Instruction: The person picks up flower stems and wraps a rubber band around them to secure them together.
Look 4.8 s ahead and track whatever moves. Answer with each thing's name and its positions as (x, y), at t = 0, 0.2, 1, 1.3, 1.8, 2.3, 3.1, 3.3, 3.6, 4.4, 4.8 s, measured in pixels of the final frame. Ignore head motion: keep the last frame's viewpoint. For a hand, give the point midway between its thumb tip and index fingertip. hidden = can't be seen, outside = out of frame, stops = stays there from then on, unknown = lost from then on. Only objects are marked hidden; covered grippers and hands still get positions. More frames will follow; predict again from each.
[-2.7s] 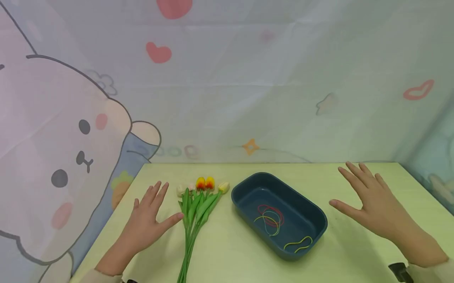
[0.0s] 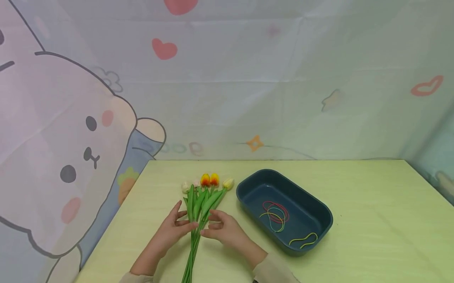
bunch of tulips: (199, 218) (199, 218) (199, 218) (199, 218) (199, 219) (200, 219) (200, 209) (200, 203) (202, 190) (208, 185) (210, 187)
left hand: (190, 206) (190, 208) (198, 219) (199, 220) (203, 223) (207, 227) (208, 217) (210, 211) (212, 198) (221, 194) (224, 197)
right hand: (205, 215) (206, 216) (202, 220) (201, 222) (202, 226) (200, 230) (202, 219) (206, 207) (211, 206) (221, 217) (225, 219)

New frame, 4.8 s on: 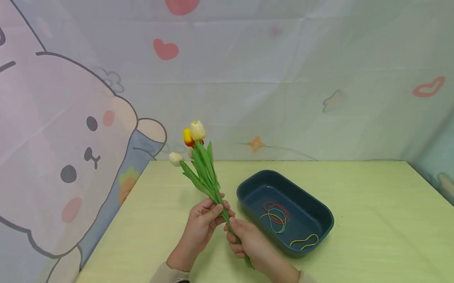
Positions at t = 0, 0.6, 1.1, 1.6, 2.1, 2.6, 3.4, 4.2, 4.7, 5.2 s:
bunch of tulips: (211, 188) (207, 190) (204, 192) (202, 190) (200, 190) (200, 190) (201, 190) (201, 190) (202, 191) (197, 189)
yellow rubber band: (272, 222) (272, 222) (272, 222) (272, 222) (272, 222) (272, 222) (271, 221) (277, 213) (278, 207) (272, 215)
left hand: (224, 198) (223, 200) (222, 202) (219, 200) (217, 199) (216, 199) (216, 200) (216, 200) (217, 199) (213, 197)
right hand: (225, 220) (224, 223) (224, 224) (242, 216) (271, 201) (266, 210) (272, 211) (278, 201) (278, 197) (274, 204)

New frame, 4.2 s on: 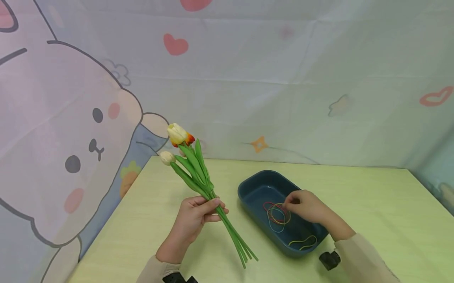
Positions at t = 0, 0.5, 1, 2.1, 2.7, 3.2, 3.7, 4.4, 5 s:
bunch of tulips: (204, 187) (205, 188) (201, 185) (196, 183) (210, 190) (223, 199) (234, 206) (239, 210) (217, 198)
yellow rubber band: (279, 214) (281, 207) (276, 214) (268, 235) (266, 237) (258, 235) (257, 237) (256, 231) (259, 225)
left hand: (220, 198) (220, 197) (217, 194) (212, 190) (224, 198) (236, 208) (245, 216) (252, 224) (227, 216)
right hand: (280, 202) (281, 198) (277, 204) (270, 222) (265, 221) (256, 219) (250, 214) (250, 202) (278, 201)

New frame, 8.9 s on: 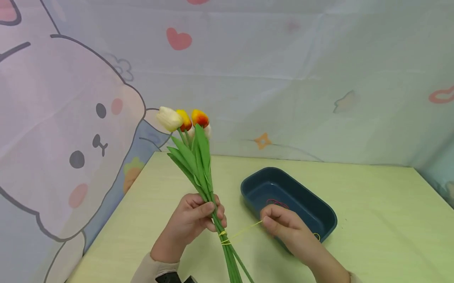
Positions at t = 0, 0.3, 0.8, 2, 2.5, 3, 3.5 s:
bunch of tulips: (206, 189) (198, 184) (196, 185) (204, 185) (193, 185) (182, 185) hidden
yellow rubber band: (236, 234) (226, 231) (230, 213) (225, 233) (222, 208) (219, 203) hidden
left hand: (217, 203) (209, 193) (210, 187) (213, 192) (203, 184) (197, 182) unknown
right hand: (260, 220) (242, 232) (229, 236) (252, 233) (244, 227) (241, 221) unknown

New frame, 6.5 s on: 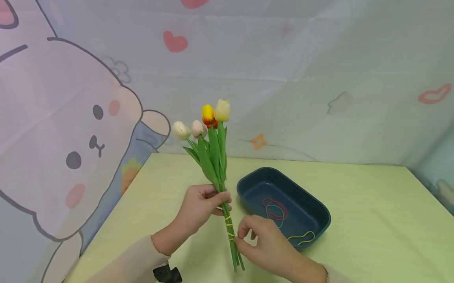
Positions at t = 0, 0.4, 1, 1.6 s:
bunch of tulips: (219, 183) (206, 191) (202, 213) (201, 218)
yellow rubber band: (230, 229) (211, 236) (197, 258) (196, 262)
left hand: (229, 193) (215, 200) (207, 223) (207, 228)
right hand: (238, 233) (262, 222) (288, 230) (288, 239)

